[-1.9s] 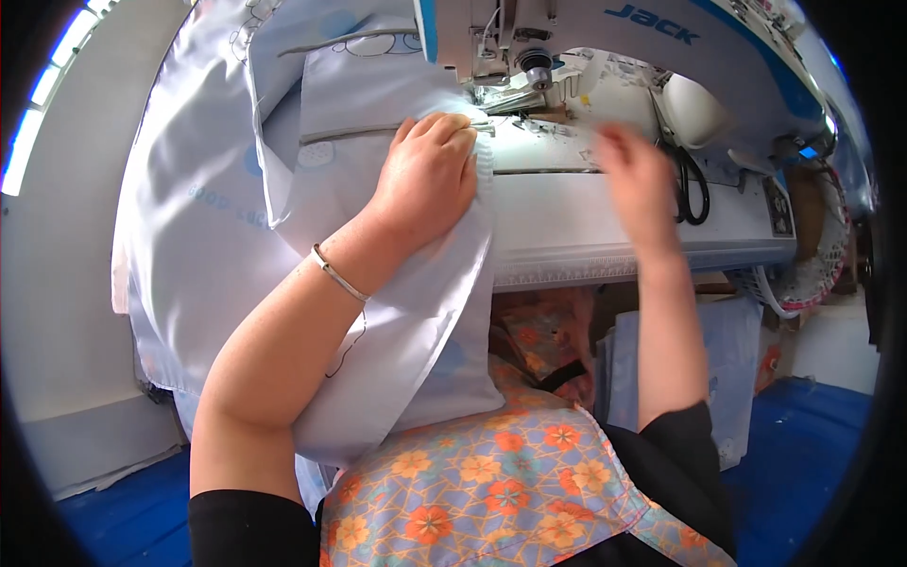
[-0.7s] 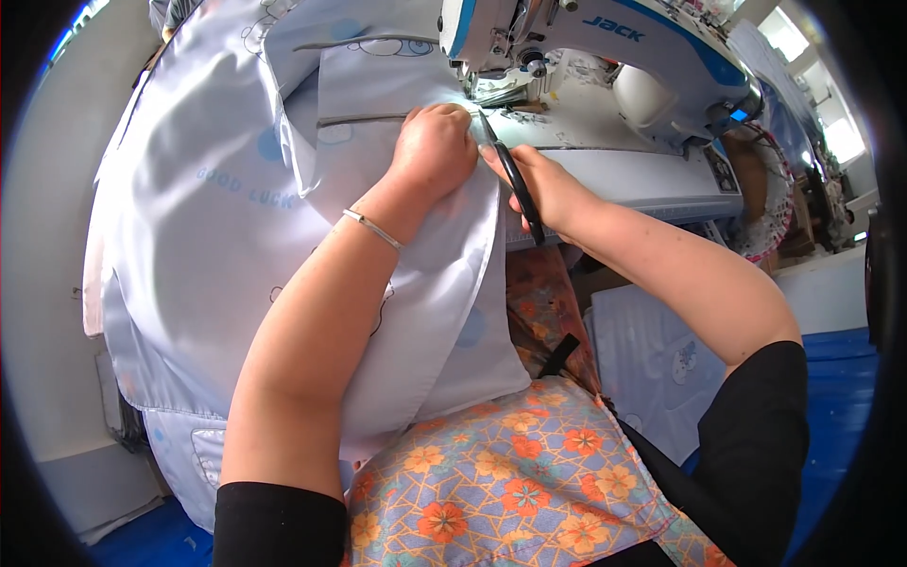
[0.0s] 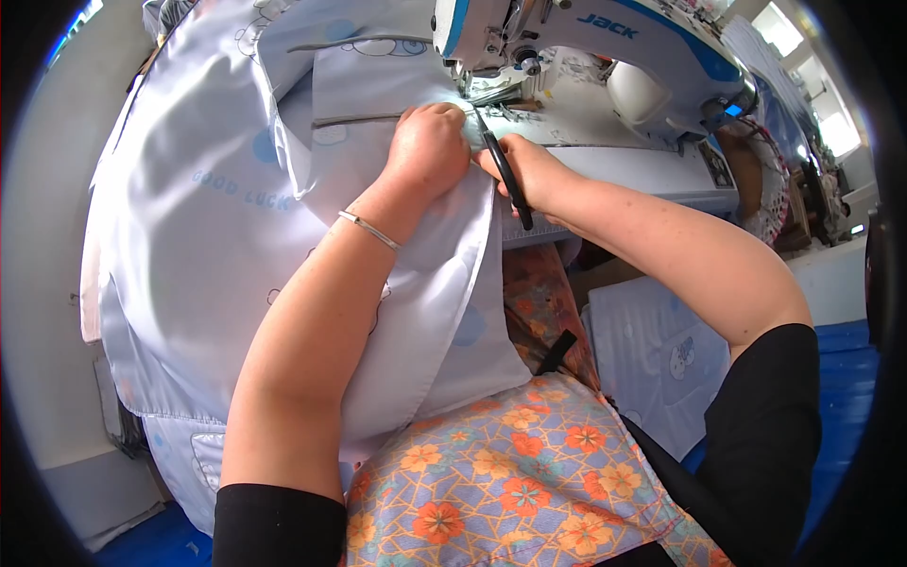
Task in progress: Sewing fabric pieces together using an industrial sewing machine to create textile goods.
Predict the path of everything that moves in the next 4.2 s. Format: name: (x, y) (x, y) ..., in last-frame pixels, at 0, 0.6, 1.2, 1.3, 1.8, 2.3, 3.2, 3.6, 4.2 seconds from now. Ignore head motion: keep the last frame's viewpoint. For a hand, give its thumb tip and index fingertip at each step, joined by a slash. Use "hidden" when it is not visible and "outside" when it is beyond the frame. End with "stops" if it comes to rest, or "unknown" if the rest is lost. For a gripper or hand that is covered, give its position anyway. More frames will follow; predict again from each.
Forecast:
black-handled scissors: (503, 167) (634, 150) stops
pale satin cover with puppy print and gray trim: (300, 227) (299, 219) (307, 204) (315, 199) (304, 208) (308, 207) (321, 186) (348, 186) (343, 167)
left hand: (458, 135)/(459, 126) (448, 141)/(454, 123) (445, 148)/(457, 126) (447, 149)/(460, 124) (452, 152)/(459, 125) (467, 149)/(468, 135) (453, 138)/(458, 117) (475, 196)/(480, 167) (469, 182)/(465, 178)
right hand: (468, 154)/(483, 178) (543, 195)/(522, 165) (511, 244)/(492, 222) (497, 252)/(480, 234) (503, 157)/(484, 144) (486, 135)/(468, 118) (482, 141)/(467, 124) (515, 210)/(491, 183) (504, 240)/(482, 215)

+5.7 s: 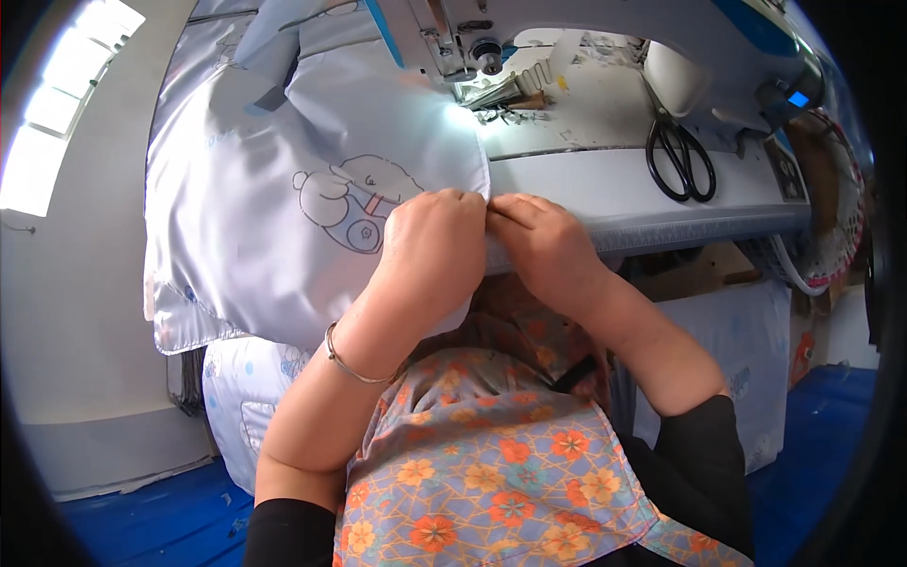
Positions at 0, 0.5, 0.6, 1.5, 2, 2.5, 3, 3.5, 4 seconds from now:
black-handled scissors: (677, 149) (677, 149) (677, 149) (677, 149) (677, 149) (678, 153) (538, 182) (518, 173) (663, 147)
pale satin cover with puppy print and gray trim: (312, 163) (301, 149) (301, 149) (319, 168) (306, 145) (292, 140) (275, 154) (285, 148) (379, 55)
left hand: (464, 227)/(465, 225) (450, 217)/(457, 192) (432, 231)/(440, 197) (486, 238)/(481, 191) (473, 179)/(469, 152) (441, 128)/(445, 120) (411, 122)/(418, 109) (403, 212)/(387, 166) (294, 114)/(293, 106)
right hand: (505, 233)/(487, 214) (500, 193)/(480, 174) (506, 199)/(484, 177) (507, 195)/(485, 179) (494, 142)/(468, 130) (686, 159)/(684, 132) (554, 146)/(518, 178) (516, 167)/(498, 168) (524, 176)/(503, 151)

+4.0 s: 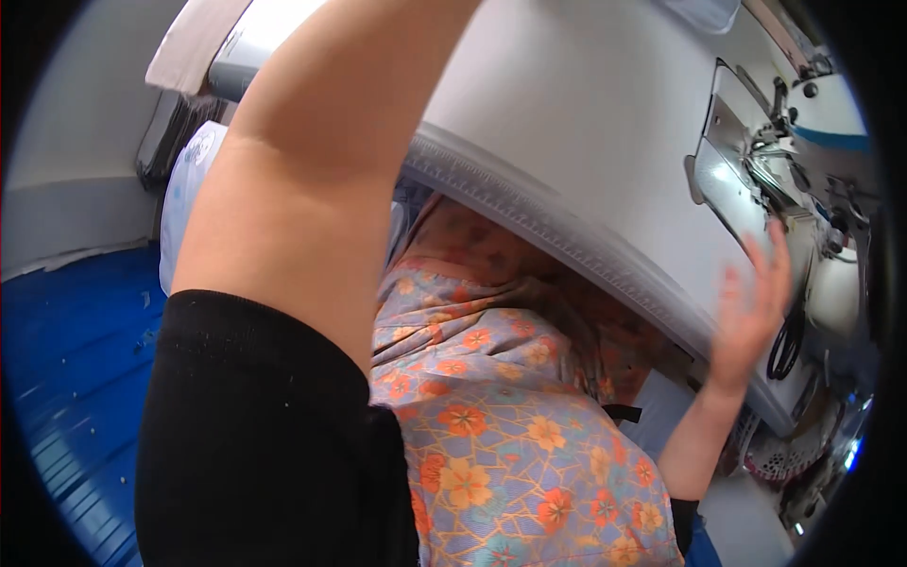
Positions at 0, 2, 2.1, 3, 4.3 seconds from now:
pale satin panel with lettering and black strip: hidden (407, 110) (407, 112) (450, 179) (505, 124)
pale satin panel with pocket and cartoon prints: (191, 177) (191, 177) (191, 177) (191, 177) (277, 238)
right hand: (739, 273)/(749, 242) (517, 185)/(542, 85) (523, 172)/(538, 92) (599, 325)/(608, 262) (706, 274)/(714, 220)

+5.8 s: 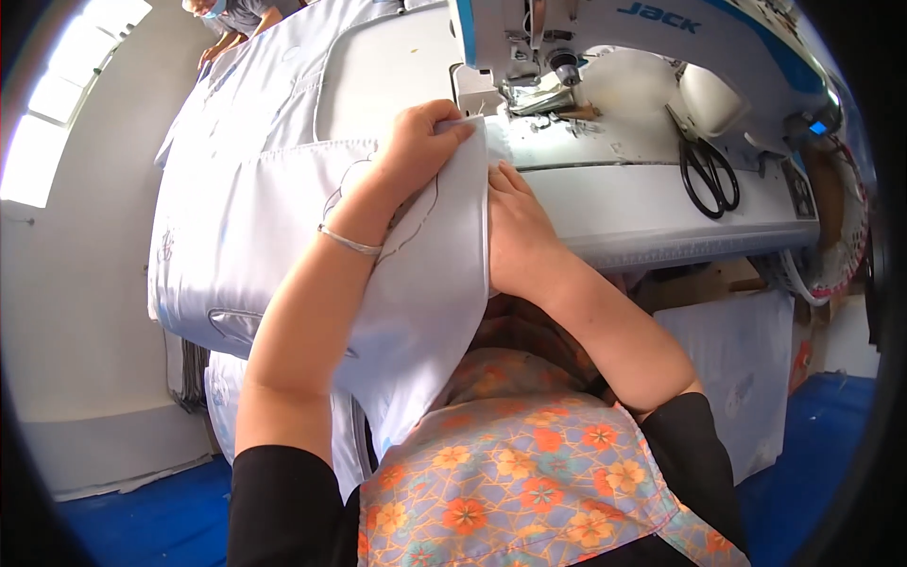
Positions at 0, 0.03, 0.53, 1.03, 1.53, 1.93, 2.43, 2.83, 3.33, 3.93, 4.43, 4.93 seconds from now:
pale satin panel with pocket and cartoon prints: (333, 269) (338, 270) (398, 258) (424, 248) (422, 247) (452, 213) (456, 258) (467, 324) (457, 405) (510, 444) (439, 257) (428, 182)
left hand: (471, 133)/(463, 129) (473, 132)/(464, 127) (481, 126)/(477, 125) (489, 151)/(495, 137) (493, 151)/(506, 127) (503, 142)/(511, 122) (499, 130)/(497, 126) (503, 148)/(512, 131) (502, 178)/(512, 157) (492, 176)/(489, 161) (511, 176)/(505, 172) (356, 121)/(349, 91)
right hand: (457, 230)/(452, 192) (459, 231)/(453, 196) (510, 209)/(489, 195) (512, 206)/(496, 194) (527, 199)/(510, 184) (535, 181)/(519, 172) (530, 159)/(513, 147) (515, 306)/(512, 289) (466, 341)/(450, 320) (506, 397)/(470, 385) (531, 202)/(525, 192) (516, 197)/(502, 168)

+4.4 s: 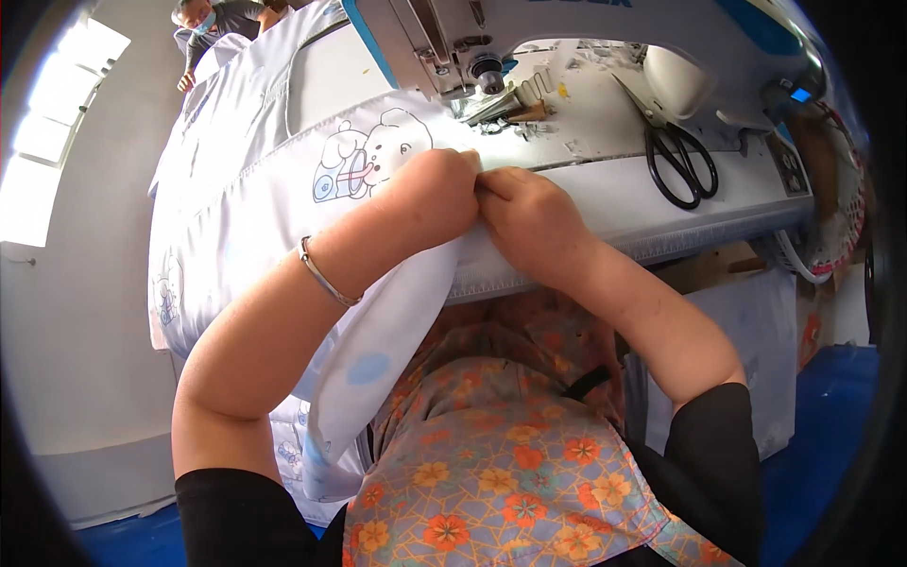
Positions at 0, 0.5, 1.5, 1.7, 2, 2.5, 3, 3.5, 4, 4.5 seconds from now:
pale satin panel with pocket and cartoon prints: (333, 305) (331, 258) (313, 299) (319, 306) (330, 300) (350, 283) (348, 283) (321, 277) (335, 301) (349, 290)
left hand: (467, 187)/(462, 182) (317, 148)/(307, 119) (439, 205)/(455, 160) (431, 194)/(459, 156) (435, 178)/(457, 155) (448, 168)/(463, 146) (473, 184)/(445, 147) (423, 162)/(431, 145) (437, 174)/(454, 159) (450, 169)/(459, 145)
right hand: (487, 212)/(480, 202) (472, 208)/(455, 181) (321, 277)/(314, 270) (324, 284)/(317, 277) (319, 272)/(314, 265) (340, 280)/(334, 271) (347, 275)/(343, 266) (352, 265)/(348, 255) (344, 286)/(343, 275) (372, 279)/(350, 251)

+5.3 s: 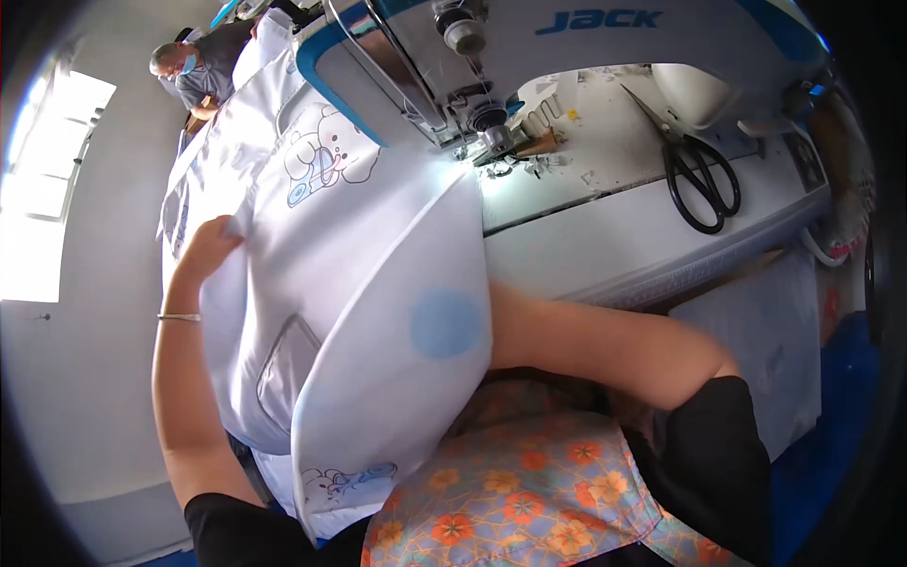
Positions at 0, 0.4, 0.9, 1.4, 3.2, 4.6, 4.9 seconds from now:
pale satin panel with lettering and black strip: hidden (403, 314) (463, 261) (467, 272) (457, 299) (513, 323) (518, 317)
pale satin panel with pocket and cartoon prints: (333, 298) (297, 232) (283, 269) (291, 297) (312, 341) (326, 313) (329, 302)
left hand: (237, 238)/(232, 221) (234, 95)/(233, 90) (454, 271)/(449, 216) (436, 263)/(471, 219) (179, 432)/(171, 425) (460, 227)/(463, 201) (456, 221)/(460, 195)
right hand: (426, 344)/(412, 333) (443, 359)/(429, 349) (413, 350)/(391, 336) (447, 361)/(425, 353) (467, 394)/(435, 403) (507, 411)/(481, 403) (524, 402)/(501, 395)

